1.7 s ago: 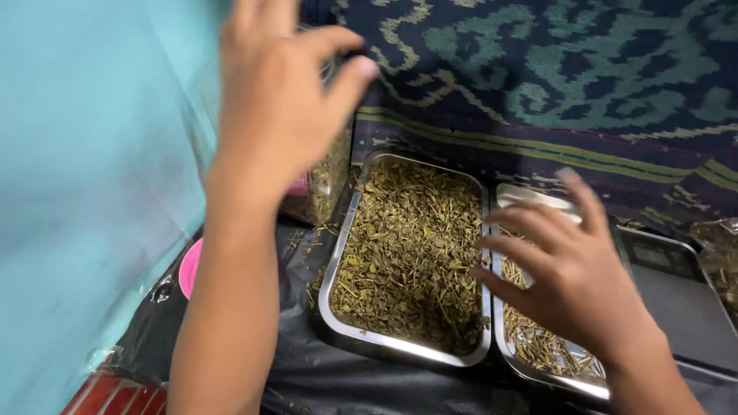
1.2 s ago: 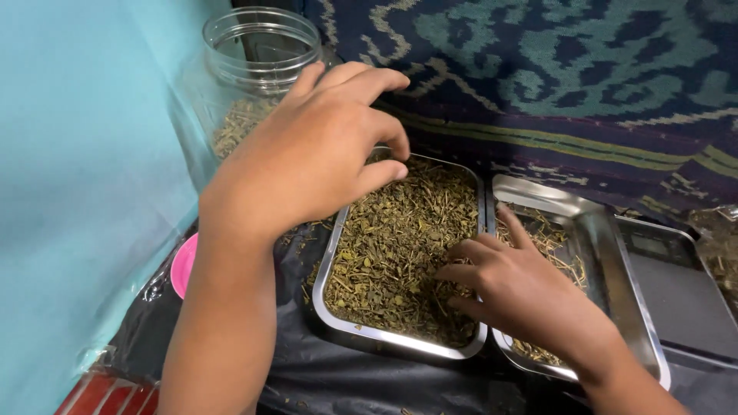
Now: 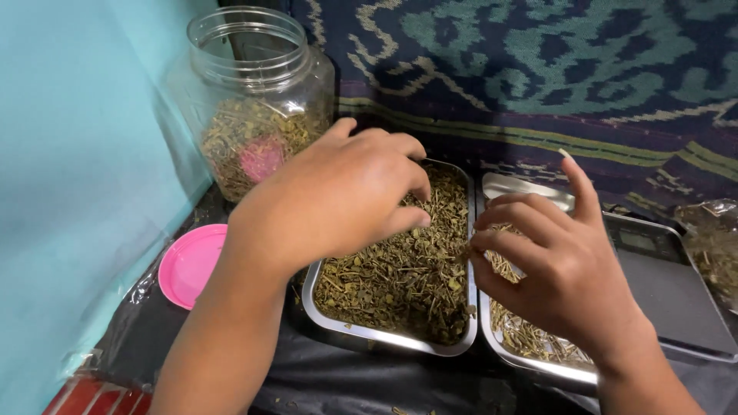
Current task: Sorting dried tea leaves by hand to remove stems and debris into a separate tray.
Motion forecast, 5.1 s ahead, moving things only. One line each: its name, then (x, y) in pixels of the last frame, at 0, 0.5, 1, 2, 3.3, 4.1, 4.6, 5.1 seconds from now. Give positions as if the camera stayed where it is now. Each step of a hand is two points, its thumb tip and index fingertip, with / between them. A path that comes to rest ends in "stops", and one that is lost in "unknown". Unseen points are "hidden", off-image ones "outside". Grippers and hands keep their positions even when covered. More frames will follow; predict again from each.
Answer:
small dried tea sprig: hidden hidden hidden hidden (451, 252) (469, 251) (469, 242) hidden
left hand: (427, 223)/(413, 207) (425, 229)/(426, 181) (425, 224)/(434, 170) (420, 222)/(426, 163) (441, 262)/(400, 271) (458, 248)/(441, 255) (466, 249)/(442, 248) (449, 251)/(444, 219)
right hand: (464, 248)/(479, 252) (460, 313)/(430, 248) (428, 283)/(423, 236) (442, 289)/(427, 222) (454, 247)/(465, 249) (474, 240)/(480, 250) (466, 244)/(477, 242) (443, 271)/(453, 263)

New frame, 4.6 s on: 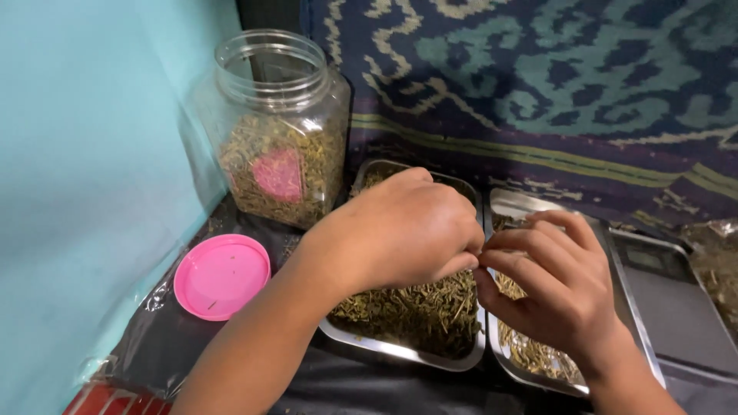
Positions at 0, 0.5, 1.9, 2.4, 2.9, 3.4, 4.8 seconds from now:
dried tea stem with leaves: hidden hidden (485, 244) (497, 246) (496, 233) (486, 233) (495, 243)
left hand: (474, 266)/(451, 264) (458, 267)/(452, 235) (474, 266)/(441, 253) (495, 263)/(475, 251) (492, 240)/(489, 238) (479, 242)/(470, 238) (488, 251)/(472, 246)
right hand: (474, 261)/(486, 260) (450, 285)/(460, 278) (500, 248)/(488, 237) (501, 245)/(506, 235) (499, 240)/(509, 225) (489, 236)/(494, 223) (504, 247)/(515, 246)

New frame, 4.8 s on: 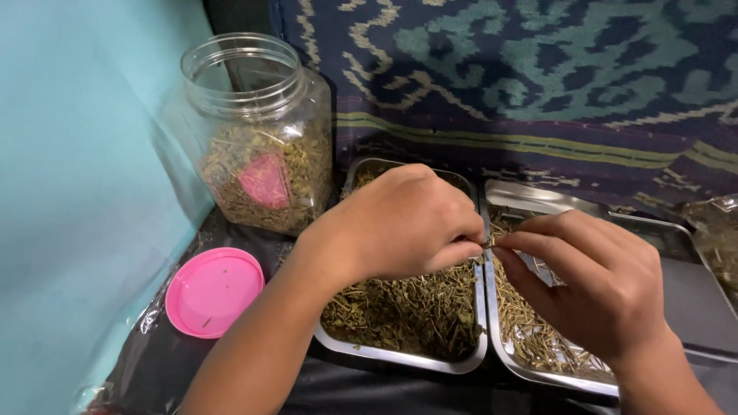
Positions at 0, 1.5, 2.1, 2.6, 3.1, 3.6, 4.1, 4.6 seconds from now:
dried tea stem with leaves: (487, 244) (500, 261) (502, 269) (503, 270) (502, 274) (501, 276) (504, 279) (534, 264)
left hand: (480, 252)/(464, 247) (488, 265)/(459, 259) (484, 266)/(463, 270) (494, 275)/(483, 271) (495, 280)/(504, 267) (496, 279)/(499, 270) (494, 280)/(492, 271) (479, 278)/(481, 259)
right hand: (496, 248)/(508, 246) (495, 278)/(513, 261) (508, 276)/(525, 277) (501, 276)/(520, 273) (499, 282)/(514, 276) (497, 285)/(514, 277) (512, 279)/(525, 280) (539, 265)/(546, 265)

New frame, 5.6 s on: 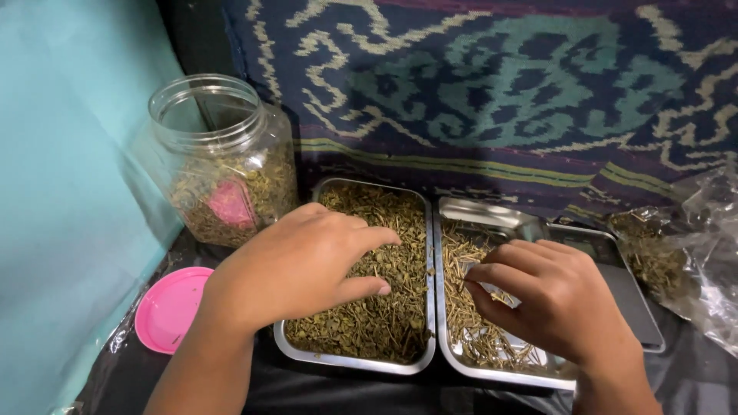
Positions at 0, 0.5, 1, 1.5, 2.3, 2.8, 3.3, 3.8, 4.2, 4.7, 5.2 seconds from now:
dried tea stem with leaves: hidden hidden hidden hidden (410, 271) (406, 280) (417, 276) (426, 273) (416, 267) (413, 265) (425, 266)
left hand: (386, 293)/(398, 241) (388, 296)/(402, 244) (386, 293)/(398, 237) (380, 283)/(390, 225) (401, 289)/(391, 263) (408, 302)/(376, 294) (410, 300)/(402, 286) (424, 286)/(403, 273) (413, 274)/(400, 270) (406, 269)/(390, 274) (395, 267)/(397, 269)
right hand: (467, 282)/(473, 281) (469, 284)/(474, 289) (487, 290)/(499, 265) (404, 324)/(415, 292) (411, 276)/(421, 268) (412, 287)/(418, 277) (419, 281)/(426, 273) (421, 281)/(431, 269) (419, 273)/(421, 262) (419, 265)/(426, 261) (432, 264)/(434, 265)

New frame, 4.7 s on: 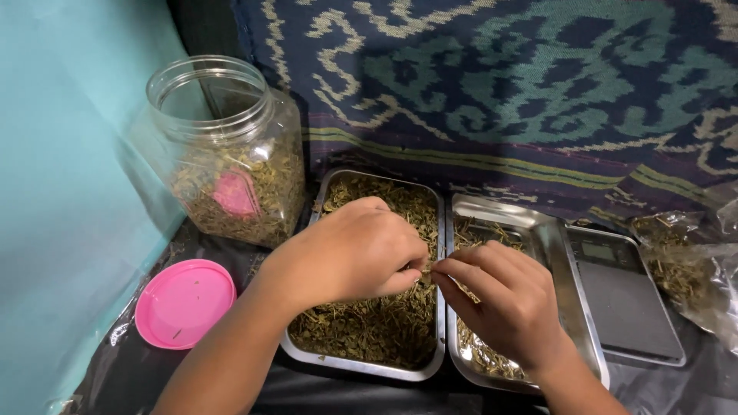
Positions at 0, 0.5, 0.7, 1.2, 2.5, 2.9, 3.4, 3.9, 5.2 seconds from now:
dried tea stem with leaves: (427, 270) (439, 271) (439, 265) (441, 263) hidden hidden hidden hidden hidden
left hand: (419, 273)/(401, 278) (407, 270)/(408, 273) (409, 267)/(433, 258) (423, 273)/(474, 222) (360, 238)/(365, 255) (366, 231)/(403, 229) (367, 231)/(372, 195) (384, 250)/(392, 207) (383, 241)/(387, 212)
right hand: (434, 272)/(442, 268) (446, 270)/(449, 271) (446, 266)/(448, 267) (446, 270)/(451, 262) (417, 323)/(411, 292) (421, 322)/(409, 282) (421, 322)/(415, 283) (433, 306)/(431, 269) (355, 277)/(368, 248)

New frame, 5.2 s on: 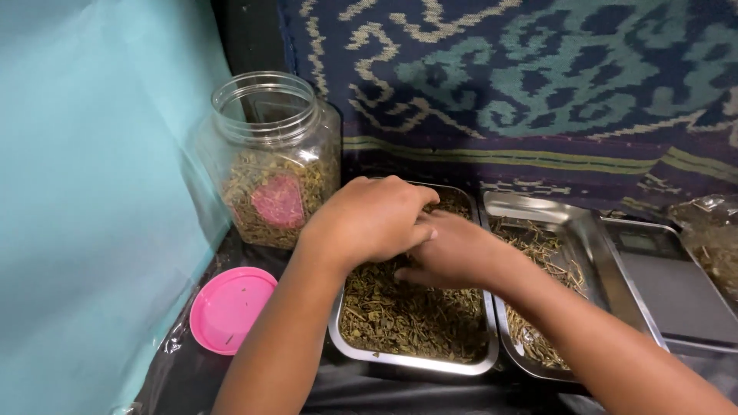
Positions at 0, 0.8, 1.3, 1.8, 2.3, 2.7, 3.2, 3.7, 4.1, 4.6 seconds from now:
small dried tea leaf piece: hidden hidden hidden hidden hidden (463, 238) (474, 233) (240, 80) hidden hidden
left hand: (434, 227)/(431, 203) (420, 229)/(417, 189) (427, 229)/(421, 192) (429, 229)/(423, 192) (427, 229)/(421, 192) (450, 249)/(442, 222) (472, 239)/(459, 235) (215, 85)/(231, 80) (333, 93)/(330, 76) (432, 133)/(420, 145)
right hand: (399, 275)/(407, 247) (453, 236)/(444, 221) (481, 276)/(483, 263) (479, 261)/(467, 234) (476, 262)/(477, 254) (469, 239)/(471, 238) (479, 238)/(485, 229) (486, 258)/(498, 241) (477, 292)/(470, 256) (464, 303)/(446, 272)

